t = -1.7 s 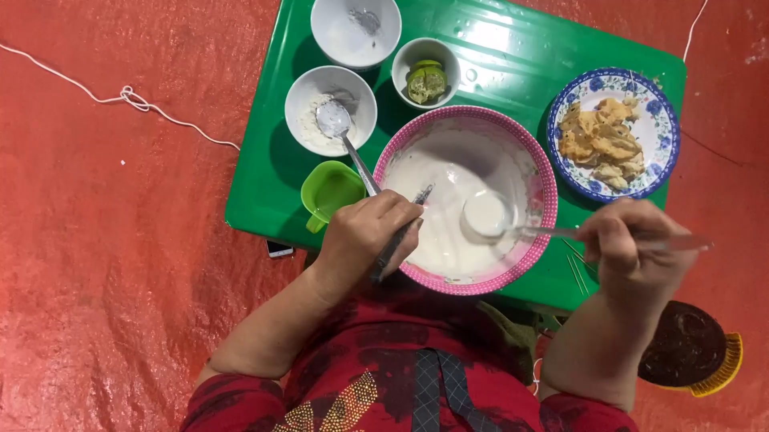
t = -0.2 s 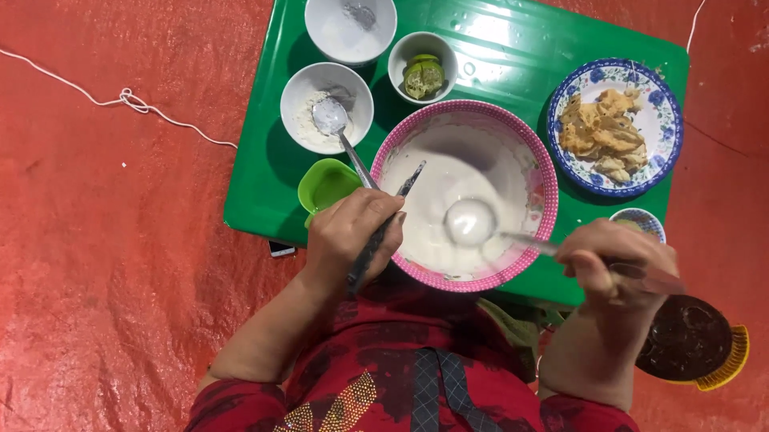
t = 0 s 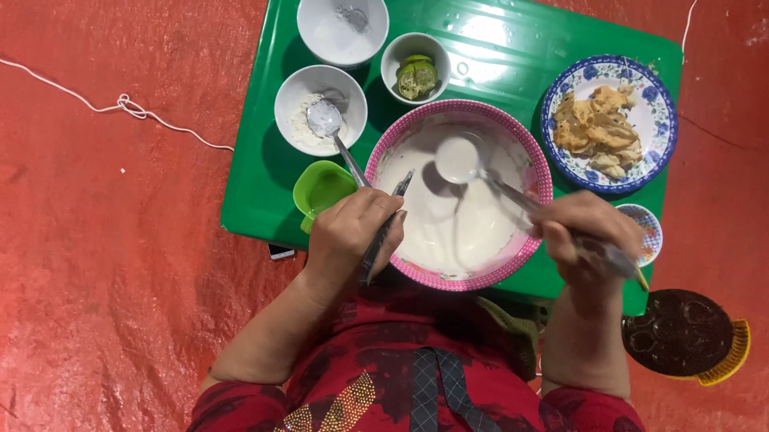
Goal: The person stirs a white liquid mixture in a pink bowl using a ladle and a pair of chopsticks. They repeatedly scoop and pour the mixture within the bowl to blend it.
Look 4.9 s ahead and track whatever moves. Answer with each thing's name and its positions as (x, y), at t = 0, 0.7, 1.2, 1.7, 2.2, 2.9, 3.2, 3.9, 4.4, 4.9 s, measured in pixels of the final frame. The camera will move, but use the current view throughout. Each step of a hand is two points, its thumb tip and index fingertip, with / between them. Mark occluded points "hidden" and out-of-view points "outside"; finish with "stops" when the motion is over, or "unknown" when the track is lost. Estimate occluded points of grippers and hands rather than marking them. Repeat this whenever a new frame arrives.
metal ladle: (505, 190) (488, 249) (496, 192) (511, 234) (529, 212) (559, 214) (643, 188) (506, 196) (501, 206) (494, 253)
pair of black chopsticks: (384, 228) (386, 230) (375, 229) (375, 228) (372, 229) (372, 227) (375, 223) (370, 218) (372, 222) (367, 228)
right hand: (547, 222)/(541, 219) (535, 267)/(526, 255) (520, 213)/(519, 209) (539, 241)/(539, 253) (573, 223)/(560, 232) (696, 386)/(671, 349) (736, 413)/outside (545, 204)/(535, 213) (530, 223)/(526, 227) (526, 267)/(520, 267)

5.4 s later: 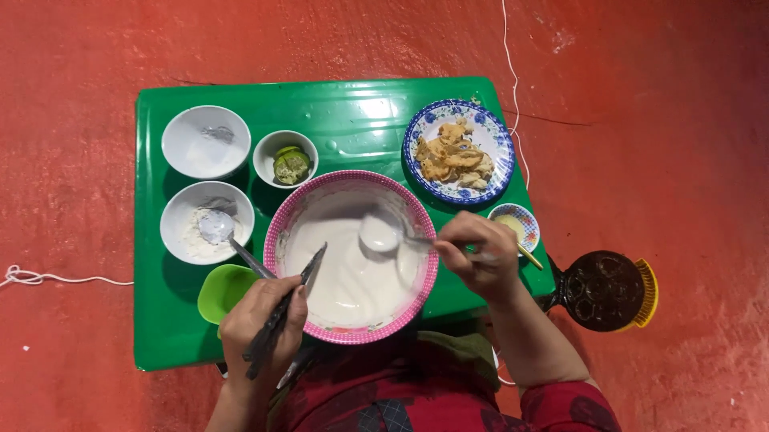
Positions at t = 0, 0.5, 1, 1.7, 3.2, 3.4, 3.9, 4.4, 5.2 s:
metal ladle: (418, 242) (366, 267) (394, 252) (344, 282) (413, 283) (387, 283) (392, 246) (425, 231) (406, 253)
pair of black chopsticks: (284, 310) (263, 320) (257, 324) (248, 334) (275, 307) (275, 306) (235, 339) (247, 336) (311, 311)
left hand: (300, 290)/(300, 283) (283, 298)/(280, 290) (275, 299)/(274, 292) (266, 305)/(267, 295) (290, 288)/(290, 280) (290, 288)/(289, 280) (244, 324)/(243, 312) (260, 314)/(260, 302) (328, 289)/(329, 286)
right hand: (435, 242)/(439, 246) (399, 261)/(400, 269) (395, 301)/(399, 290) (376, 349)/(360, 341) (427, 297)/(413, 266) (423, 250)/(407, 252) (480, 205)/(446, 218) (552, 183)/(512, 195) (445, 279)/(434, 250)

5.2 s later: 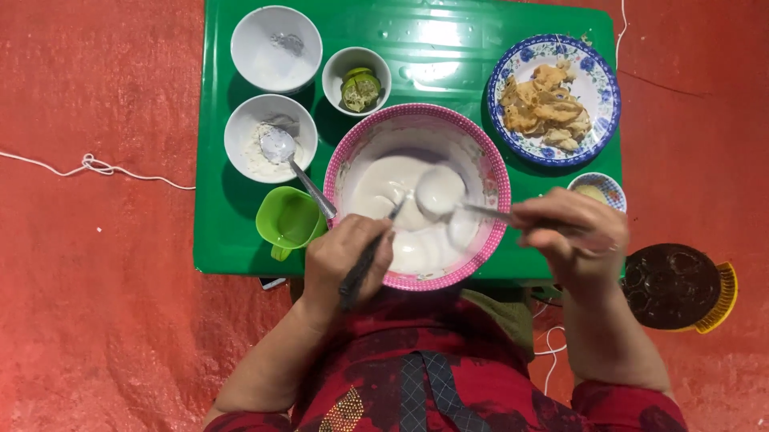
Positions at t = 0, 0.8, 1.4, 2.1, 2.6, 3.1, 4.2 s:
metal ladle: (483, 211) (468, 245) (487, 240) (482, 196) (480, 225) (448, 197) (474, 247)
pair of black chopsticks: (370, 252) (351, 262) (365, 255) (349, 259) (346, 265) (338, 244) (342, 246)
left hand: (391, 233)/(391, 230) (376, 247)/(379, 247) (393, 239)/(394, 241) (375, 240)/(372, 239) (371, 260)/(370, 254) (360, 230)/(356, 228) (364, 233)/(360, 230)
right hand: (526, 248)/(512, 214) (529, 264)/(506, 230) (554, 267)/(518, 228) (510, 222)/(499, 204) (505, 222)/(491, 205) (454, 233)/(463, 201) (500, 283)/(496, 249)

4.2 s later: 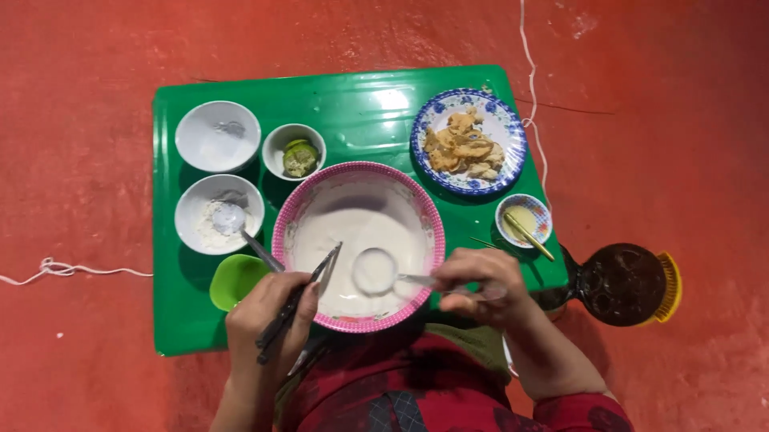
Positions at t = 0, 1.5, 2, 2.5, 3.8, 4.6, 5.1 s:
metal ladle: (416, 280) (403, 227) (414, 241) (405, 237) (418, 258) (409, 242) (409, 229)
pair of black chopsticks: (296, 301) (287, 293) (284, 304) (311, 328) (285, 309) (319, 344) (298, 320)
left hand: (315, 285)/(311, 283) (298, 283)/(296, 274) (304, 285)/(301, 280) (329, 311)/(337, 304) (299, 293)/(294, 286) (337, 331)/(343, 321) (314, 308)/(312, 301)
right hand: (443, 308)/(436, 278) (422, 259)/(423, 235) (450, 253)/(449, 227) (425, 250)/(427, 242) (451, 259)/(447, 255) (438, 250)/(438, 248) (440, 232)/(437, 231)

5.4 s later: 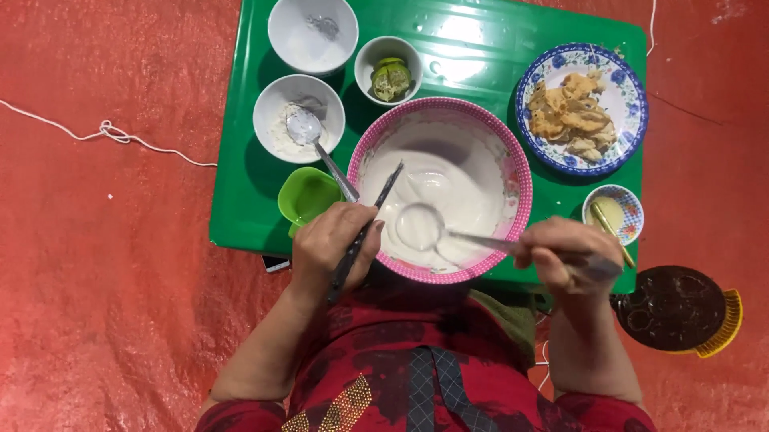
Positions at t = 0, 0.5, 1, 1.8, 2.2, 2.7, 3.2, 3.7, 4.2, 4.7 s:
metal ladle: (478, 240) (471, 238) (549, 195) (751, 8) (537, 217) (501, 195) (490, 204) (479, 184) (482, 191) (513, 228)
pair of black chopsticks: (363, 234) (346, 241) (365, 245) (371, 230) (370, 230) (351, 226) (351, 230) (385, 268) (392, 278) (362, 246)
left hand: (376, 222)/(374, 216) (363, 231)/(359, 220) (382, 232)/(377, 226) (392, 214)/(387, 217) (390, 214)/(385, 217) (371, 213)/(368, 211) (371, 217)/(368, 213) (406, 257)/(403, 253) (414, 273)/(412, 268) (381, 235)/(376, 229)
right hand: (540, 244)/(527, 244) (526, 242)/(520, 235) (634, 338)/(637, 297) (739, 326)/(747, 337) (610, 255)/(605, 244) (532, 211)/(529, 208) (532, 228)/(531, 227) (519, 194)/(516, 190) (515, 204)/(513, 204) (578, 213)/(563, 215)

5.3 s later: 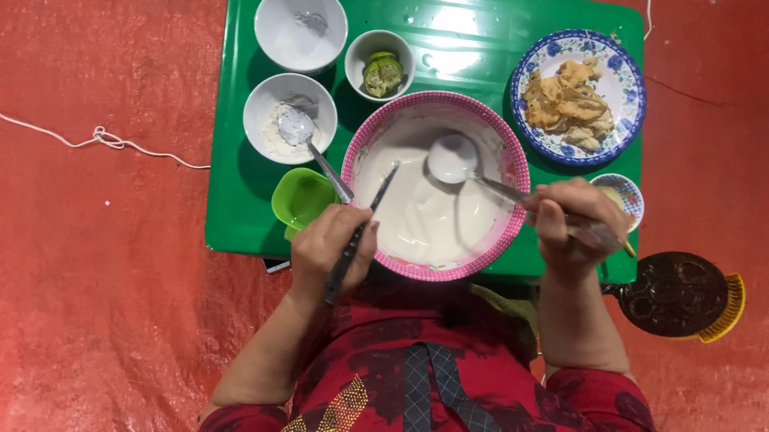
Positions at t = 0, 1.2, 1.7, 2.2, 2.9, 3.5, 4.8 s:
metal ladle: (499, 188) (491, 219) (509, 201) (495, 197) (456, 211) (483, 235) (457, 194)
pair of black chopsticks: (358, 234) (348, 249) (350, 236) (358, 221) (388, 263) (370, 224) (392, 263)
left hand: (378, 227)/(376, 219) (374, 237)/(377, 232) (375, 221)/(375, 218) (381, 206)/(379, 202) (413, 250)/(415, 244) (392, 213)/(388, 203) (412, 255)/(410, 246)
right hand: (539, 204)/(537, 201) (542, 221)/(532, 219) (547, 203)/(536, 198) (539, 213)/(531, 206) (499, 203)/(493, 205) (540, 223)/(527, 220) (486, 202)/(481, 198)

